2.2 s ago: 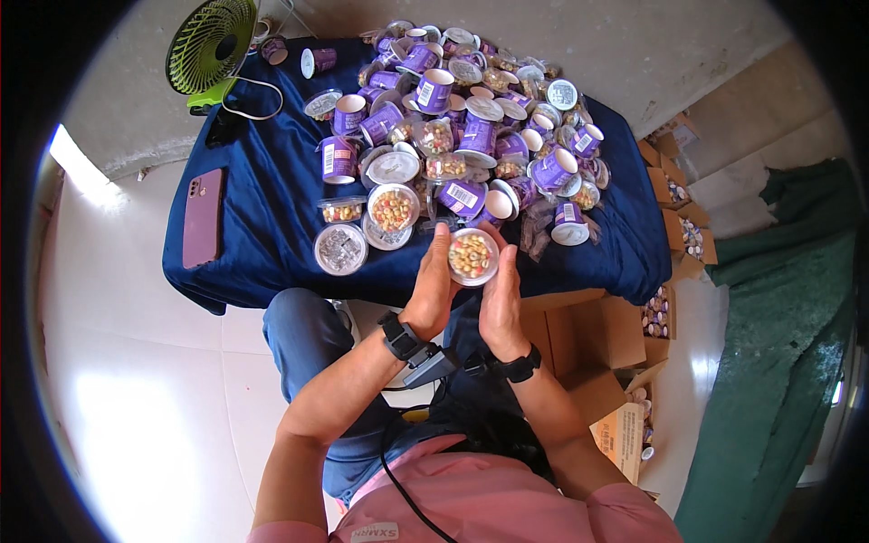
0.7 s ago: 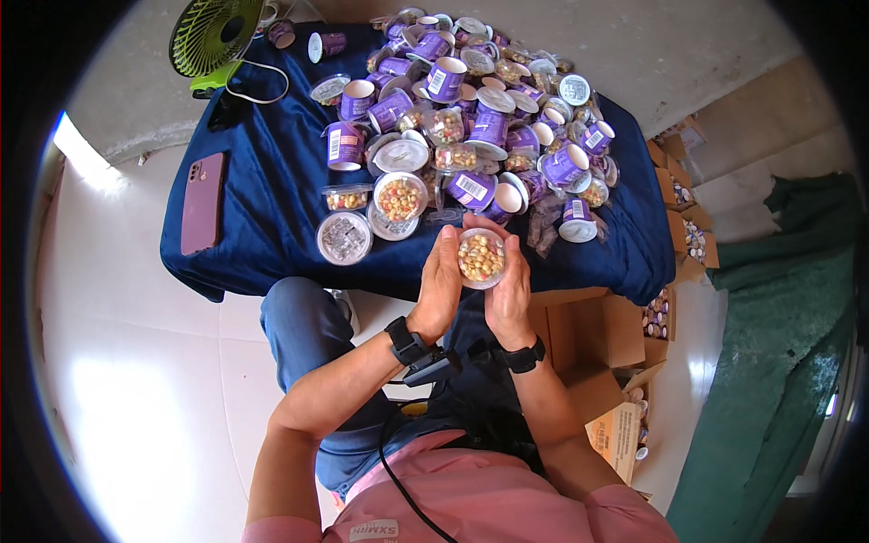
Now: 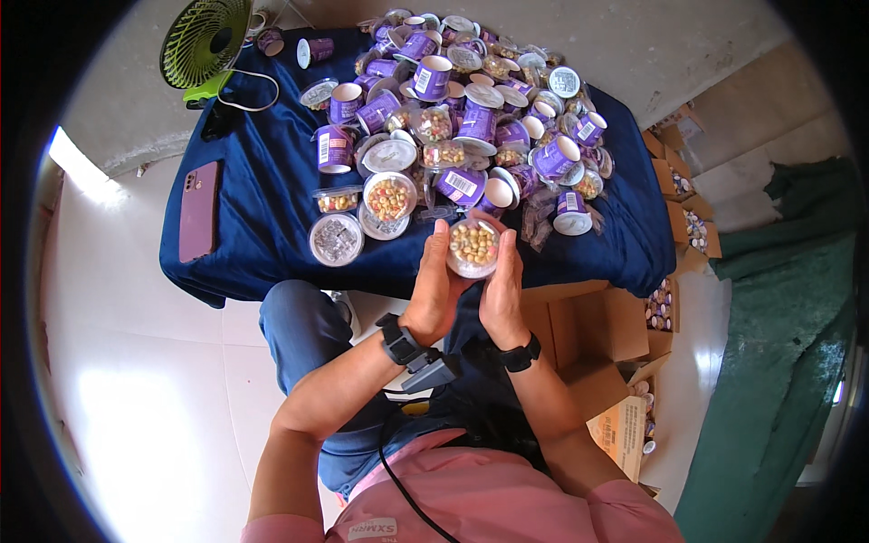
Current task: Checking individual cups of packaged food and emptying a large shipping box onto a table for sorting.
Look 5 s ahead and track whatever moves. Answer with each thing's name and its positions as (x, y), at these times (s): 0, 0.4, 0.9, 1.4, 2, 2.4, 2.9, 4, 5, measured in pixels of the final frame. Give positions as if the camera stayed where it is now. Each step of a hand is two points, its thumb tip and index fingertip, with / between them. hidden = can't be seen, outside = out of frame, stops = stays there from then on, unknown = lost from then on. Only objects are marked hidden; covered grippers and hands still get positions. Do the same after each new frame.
purple yogurt cup with cereal topper: (474, 248) (472, 261) (515, 232) (481, 235) stops
left hand: (436, 227)/(474, 231) (440, 228)/(475, 235) (479, 251)/(479, 219) (481, 265)/(460, 198) (474, 269)/(471, 207) (473, 264)/(463, 203) (475, 262)/(465, 210) (466, 267)/(464, 208) (469, 267)/(467, 207)
right hand: (519, 233)/(478, 217) (510, 227)/(471, 214) (555, 222)/(529, 203) (483, 261)/(507, 204) (488, 266)/(508, 210) (487, 258)/(512, 209) (483, 263)/(509, 213) (481, 264)/(512, 215) (481, 264)/(506, 220)

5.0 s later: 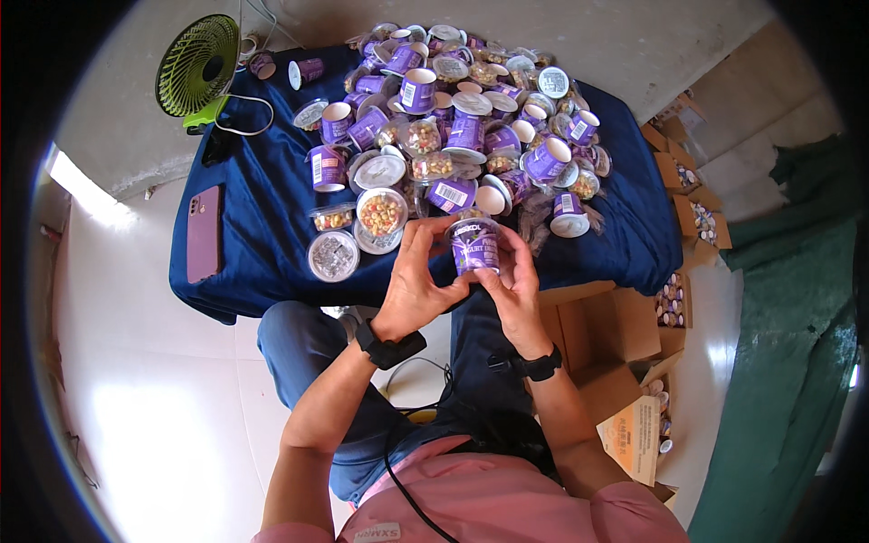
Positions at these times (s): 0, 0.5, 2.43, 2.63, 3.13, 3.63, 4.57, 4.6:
purple yogurt cup with cereal topper: (475, 244) (476, 251) (526, 300) (577, 305) (567, 321) (534, 329) (506, 332) (507, 332)
left hand: (465, 276)/(458, 217) (457, 283)/(474, 229) (517, 266)/(525, 268) (569, 279)/(569, 281) (559, 302)/(553, 311) (535, 332)/(539, 334) (559, 362)/(559, 354) (558, 360)/(559, 351)
right hand: (477, 272)/(500, 227) (491, 271)/(506, 222) (557, 280)/(520, 279) (607, 290)/(572, 289) (577, 322)/(570, 315) (537, 331)/(532, 327) (511, 331)/(511, 333) (518, 329)/(518, 333)

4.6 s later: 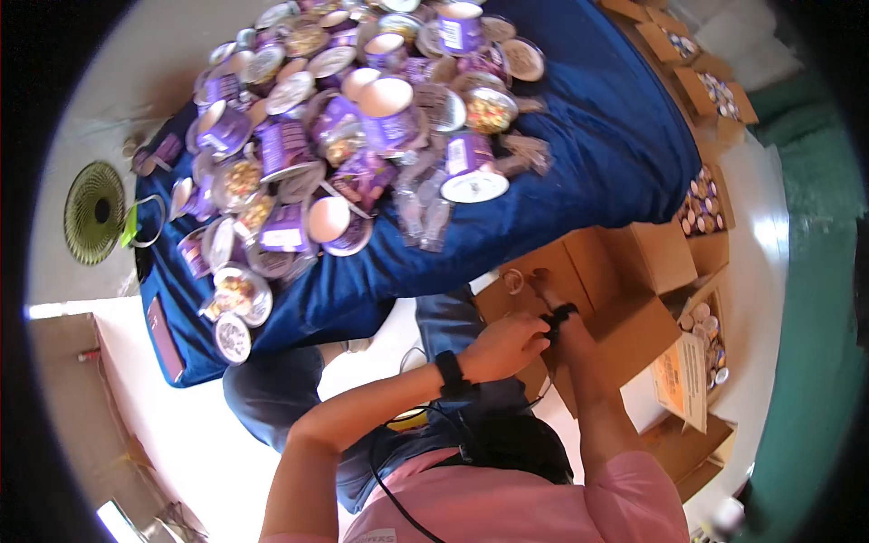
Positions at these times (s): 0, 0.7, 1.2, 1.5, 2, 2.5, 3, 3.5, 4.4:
purple yogurt cup: (338, 224) (338, 224) (374, 233) (370, 249) (363, 262) stops
clear cereal topper lid: (487, 110) (487, 110) (487, 110) (487, 110) (487, 110) (487, 110) (487, 110) (487, 110) (504, 106)
small plastic spoon in clear wrapper: hidden hidden hidden hidden (446, 220) (370, 262) (361, 271) (356, 269) (369, 258)
left hand: (541, 343)/(543, 327) (436, 323)/(438, 311) (380, 284)/(396, 263) (357, 281)/(385, 272) (386, 289)/(341, 247) (388, 290)/(340, 240) (386, 292)/(344, 245) stops
right hand: (523, 277)/(525, 278) (367, 255)/(354, 215) (381, 253)/(386, 203) (387, 267)/(403, 225) (436, 236)/(449, 222) (388, 264)/(388, 249) (372, 277)/(379, 262) (373, 281)/(371, 265) (514, 121)/(526, 83)

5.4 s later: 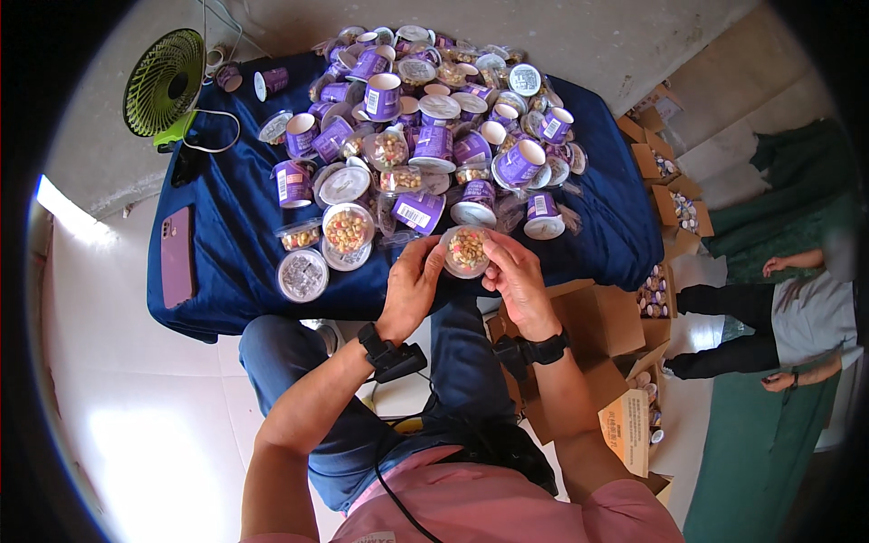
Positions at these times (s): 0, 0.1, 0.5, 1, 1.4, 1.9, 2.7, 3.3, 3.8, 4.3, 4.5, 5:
clear cereal topper lid: (467, 250) (466, 250) (464, 251) (462, 249) (464, 246) (481, 227) (458, 218) (453, 219) (446, 212) (450, 211) (451, 214) (455, 218)
left hand: (438, 247)/(439, 241) (439, 248)/(439, 241) (437, 249)/(440, 238) (436, 247)/(439, 224) (439, 244)/(447, 222) (470, 276)/(457, 216) (453, 270)/(439, 212) (448, 274)/(435, 216) (447, 272)/(428, 218) (444, 274)/(433, 217) stops
right hand: (490, 244)/(480, 234) (488, 244)/(478, 233) (485, 246)/(474, 231) (489, 251)/(479, 229) (466, 274)/(482, 227) (513, 242)/(480, 231) (466, 263)/(489, 209) (463, 271)/(485, 210) (460, 265)/(486, 209) (455, 272)/(486, 217) (462, 272)/(477, 212) (465, 277)/(480, 216)

